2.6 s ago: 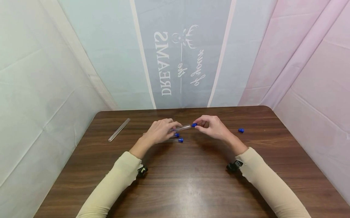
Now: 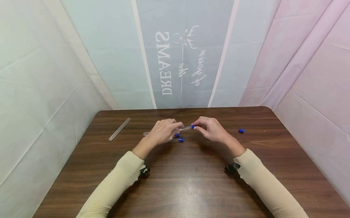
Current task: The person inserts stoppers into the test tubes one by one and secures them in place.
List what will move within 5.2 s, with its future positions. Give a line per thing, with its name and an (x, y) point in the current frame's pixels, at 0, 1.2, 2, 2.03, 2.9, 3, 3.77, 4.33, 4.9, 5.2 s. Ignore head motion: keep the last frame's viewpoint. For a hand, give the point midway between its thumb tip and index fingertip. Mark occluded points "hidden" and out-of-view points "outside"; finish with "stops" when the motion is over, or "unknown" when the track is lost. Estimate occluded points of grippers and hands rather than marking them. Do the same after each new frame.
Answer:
left hand: (183, 130) (177, 135) stops
right hand: (196, 128) (198, 129) (198, 132) (198, 132) (197, 134) (197, 134) (198, 137) (195, 133) stops

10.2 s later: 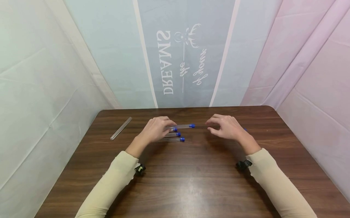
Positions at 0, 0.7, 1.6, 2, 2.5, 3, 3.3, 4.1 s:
clear test tube: (176, 127) (166, 125) (160, 122) (158, 121) (156, 123) (157, 125) (158, 127) (158, 129)
blue stopper: (192, 126) (182, 123) (175, 119) (173, 117) (171, 119) (172, 123) (172, 125) (172, 128)
left hand: (176, 128) (167, 126) (160, 123) (158, 122) (156, 124) (157, 126) (157, 127) (157, 129)
right hand: (211, 127) (221, 126) (236, 121) (241, 119) (244, 123) (247, 129) stops

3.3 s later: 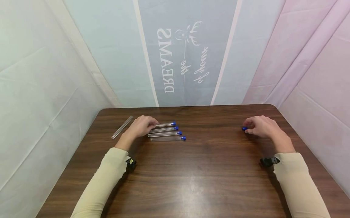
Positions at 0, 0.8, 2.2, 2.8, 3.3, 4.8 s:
blue stopper: (244, 128) (245, 129) (244, 128) (245, 122) (241, 120) (235, 118)
left hand: (158, 126) (157, 128) (158, 128) (156, 123) (154, 122) (136, 121)
right hand: (249, 130) (249, 130) (249, 130) (249, 124) (245, 122) (238, 120)

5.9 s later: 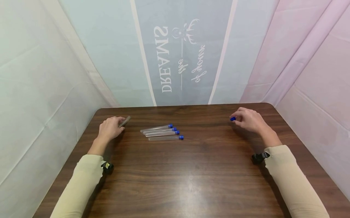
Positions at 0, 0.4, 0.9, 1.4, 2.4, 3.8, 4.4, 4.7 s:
clear test tube: (120, 126) (120, 126) (120, 127) (120, 127) (120, 123) (130, 123) (134, 121) (136, 122)
blue stopper: (233, 119) (233, 119) (232, 119) (232, 119) (234, 112) (229, 113) stops
left hand: (125, 124) (124, 126) (123, 126) (123, 127) (123, 121) (133, 122) (136, 121) (139, 122)
right hand: (237, 121) (236, 120) (236, 121) (237, 121) (238, 114) (232, 115) stops

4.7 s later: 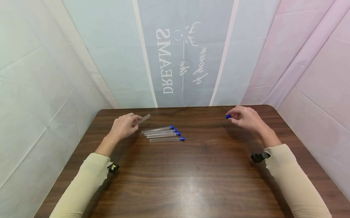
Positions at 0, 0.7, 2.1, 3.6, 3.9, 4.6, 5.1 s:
clear test tube: (138, 123) (142, 124) (153, 126) (162, 127) (164, 128) (167, 127) (169, 127)
blue stopper: (228, 116) (225, 118) (219, 121) (210, 124) (208, 124) (204, 123) (200, 123)
left hand: (140, 123) (145, 124) (156, 126) (166, 129) (168, 129) (171, 128) (173, 128)
right hand: (232, 118) (229, 120) (223, 123) (214, 126) (212, 126) (208, 125) (203, 125)

